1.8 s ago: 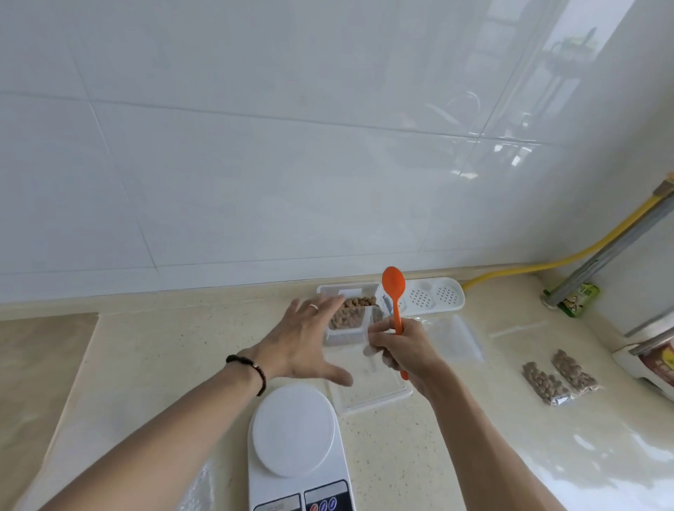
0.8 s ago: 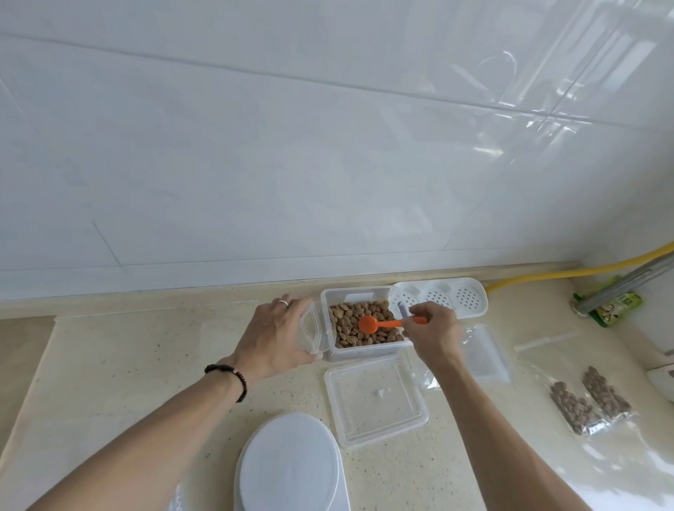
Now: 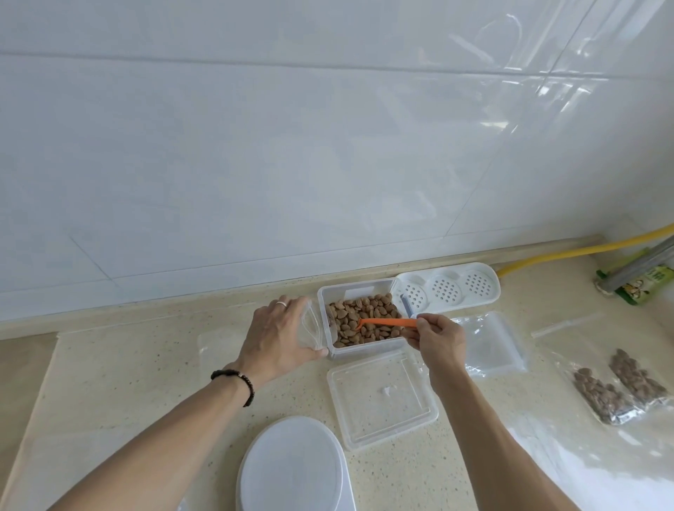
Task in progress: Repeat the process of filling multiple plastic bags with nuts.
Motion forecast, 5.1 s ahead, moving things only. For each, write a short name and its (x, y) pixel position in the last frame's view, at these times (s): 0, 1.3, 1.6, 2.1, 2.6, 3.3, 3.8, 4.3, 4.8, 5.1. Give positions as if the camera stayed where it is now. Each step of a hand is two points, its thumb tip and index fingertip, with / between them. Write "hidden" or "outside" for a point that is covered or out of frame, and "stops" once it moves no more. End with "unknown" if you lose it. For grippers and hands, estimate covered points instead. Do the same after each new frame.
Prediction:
orange plastic spoon: (388, 321) (422, 305) (388, 326) (420, 313) (390, 291) (390, 316) (403, 319) (384, 303) (413, 308) (384, 321)
clear plastic zip bag: (311, 329) (333, 311) (315, 312) (335, 312) (352, 310) (317, 318) (323, 317) (346, 312) (333, 316) (329, 319)
left hand: (331, 350)/(308, 298) (351, 328)/(316, 282) (336, 332)/(305, 287) (350, 334)/(322, 286) (371, 327)/(338, 278) (337, 342)/(309, 298) (340, 338)/(314, 291) (366, 331)/(338, 291) (346, 338)/(320, 286) (342, 344)/(317, 289)
right hand: (422, 321)/(416, 318) (457, 301)/(448, 297) (417, 322)/(407, 321) (464, 315)/(457, 310) (429, 286)/(419, 285) (420, 316)/(411, 313) (438, 325)/(433, 320) (428, 298)/(418, 296) (446, 305)/(439, 302) (417, 320)/(409, 318)

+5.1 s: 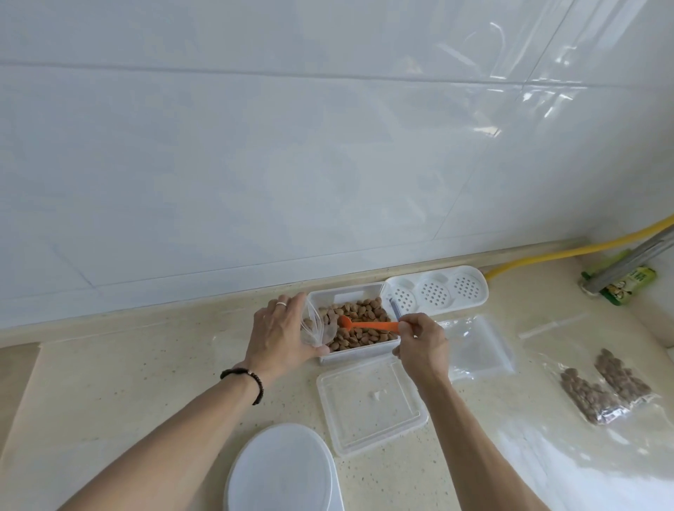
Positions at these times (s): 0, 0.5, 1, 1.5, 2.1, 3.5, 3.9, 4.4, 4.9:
orange plastic spoon: (373, 326) (387, 320) (368, 298) (466, 340) outside hidden outside stops
clear plastic zip bag: (318, 325) (318, 322) (328, 312) (370, 338) (426, 456) (315, 479) (304, 471) stops
left hand: (331, 349)/(306, 294) (332, 345)/(306, 291) (353, 326)/(322, 292) (408, 378)/(359, 304) outside/(424, 395) (289, 452)/(297, 453) (265, 443)/(268, 419) outside/(231, 461) outside/(237, 463)
right hand: (406, 323)/(398, 322) (425, 325)/(420, 321) (412, 295)/(400, 296) (535, 374)/(529, 362) outside (392, 451)/(386, 456) (389, 446)/(408, 427) (307, 492)/(334, 420) (319, 489)/(343, 425)

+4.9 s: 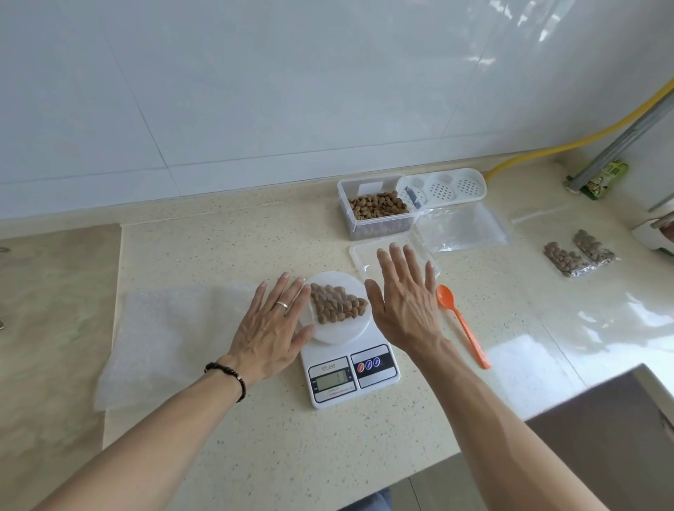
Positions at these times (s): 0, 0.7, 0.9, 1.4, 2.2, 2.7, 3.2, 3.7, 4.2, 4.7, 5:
clear plastic zip bag: (345, 298) (345, 298) (365, 301) (360, 228) (392, 206) (401, 203) (442, 220) (553, 192) (602, 209) (584, 229) (582, 234)
left hand: (312, 321)/(301, 290) (375, 266)/(364, 246) (378, 264)/(369, 250) (357, 182)/(356, 198) (408, 159)/(406, 170) (412, 143)/(408, 155) (448, 156)/(445, 166) (542, 158)/(549, 163) (576, 187)/(575, 191) (560, 207)/(555, 208) (558, 205)/(543, 188)
right hand: (371, 278)/(382, 247) (427, 295)/(422, 307) (414, 294)/(409, 299) (407, 217)/(402, 228) (425, 178)/(425, 183) (456, 166)/(446, 178) (491, 169)/(479, 179) (553, 209)/(538, 214) (621, 239)/(634, 241) (610, 246)/(620, 250) (613, 234)/(619, 234)

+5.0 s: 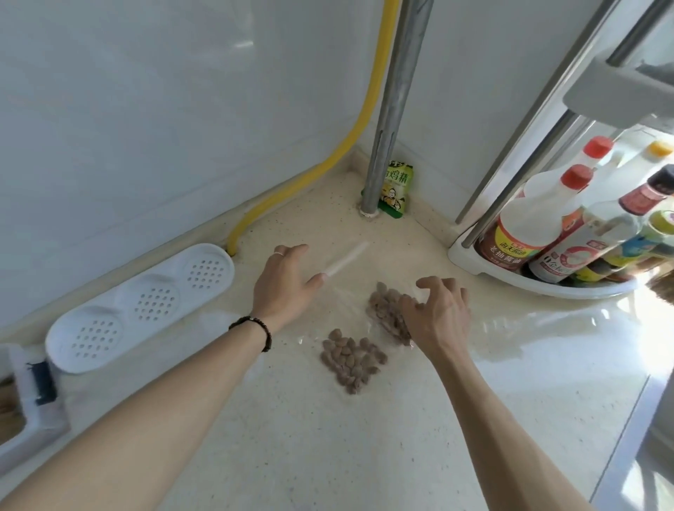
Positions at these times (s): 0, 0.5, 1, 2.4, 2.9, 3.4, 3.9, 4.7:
clear plastic zip bag: (168, 353) (168, 353) (175, 375) outside outside stops
left hand: (323, 272)/(305, 245) (182, 387)/(164, 332) (152, 385)/(137, 319) outside outside outside outside outside
right hand: (405, 296)/(419, 284) (196, 359)/(240, 316) (227, 324)/(226, 327) outside outside outside outside outside

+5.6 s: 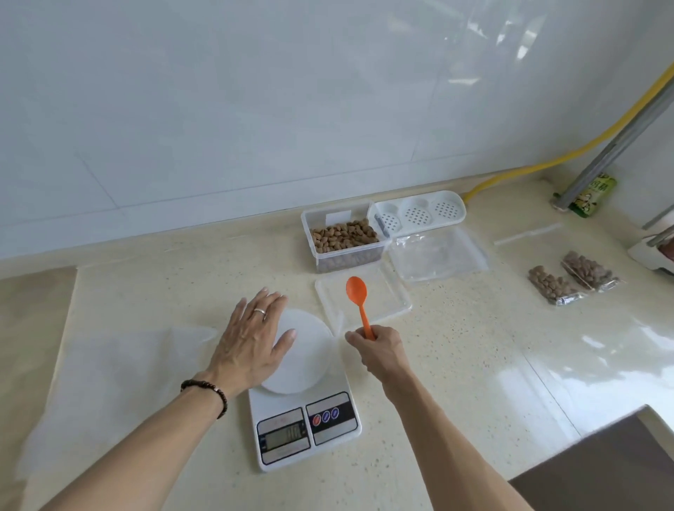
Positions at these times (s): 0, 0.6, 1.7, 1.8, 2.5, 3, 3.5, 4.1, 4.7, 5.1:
orange plastic spoon: (363, 315) (349, 248) (337, 188) (341, 187) (377, 211) (366, 236) (392, 205) (366, 190) (360, 180) (354, 170)
clear plastic zip bag: (305, 342) (326, 285) (319, 232) (320, 230) (300, 241) (304, 243) (325, 228) (334, 217) (336, 215) (328, 216)
left hand: (292, 327)/(282, 298) (292, 264)/(299, 275) (325, 256)/(316, 195) (325, 249)/(316, 196) (303, 250)/(287, 206) (309, 252)/(288, 206) (328, 236)/(309, 195) (337, 227)/(317, 182) (343, 220)/(329, 190) (342, 224)/(315, 188)
right hand: (350, 336)/(353, 342) (343, 284)/(342, 279) (330, 224)/(327, 224) (330, 218)/(329, 224) (392, 198)/(389, 194) (386, 230)/(383, 227) (421, 200)/(420, 196) (391, 182)/(386, 178) (384, 169)/(379, 166) (377, 164)/(372, 161)

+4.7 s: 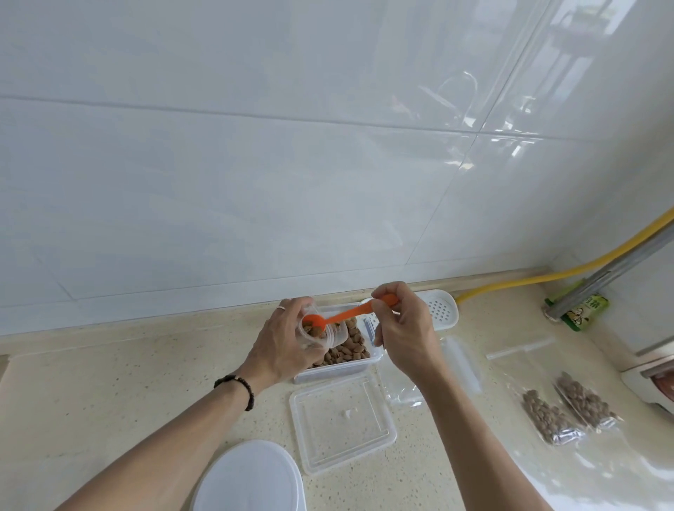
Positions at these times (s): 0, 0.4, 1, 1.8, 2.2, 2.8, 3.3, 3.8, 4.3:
orange plastic spoon: (352, 313) (346, 308) (347, 341) (366, 307) (363, 299) (347, 337) (379, 321) (364, 304) (359, 341)
clear plastic zip bag: (321, 332) (313, 329) (282, 338) (314, 325) (315, 322) (282, 338) (308, 333) (317, 330) (293, 334)
left hand: (328, 346)/(317, 306) (327, 346)/(302, 298) (297, 364)/(272, 306) (330, 347)/(304, 305) (330, 344)/(300, 296) (295, 354)/(272, 311) (314, 349)/(296, 310) (329, 345)/(304, 298) (305, 346)/(282, 304)
right hand: (379, 302)/(374, 300) (372, 300)/(367, 301) (367, 336)/(360, 335) (399, 302)/(394, 299) (391, 295)/(384, 295) (367, 334)/(362, 332) (412, 322)/(409, 318) (390, 301)/(384, 302) (380, 333)/(373, 334)

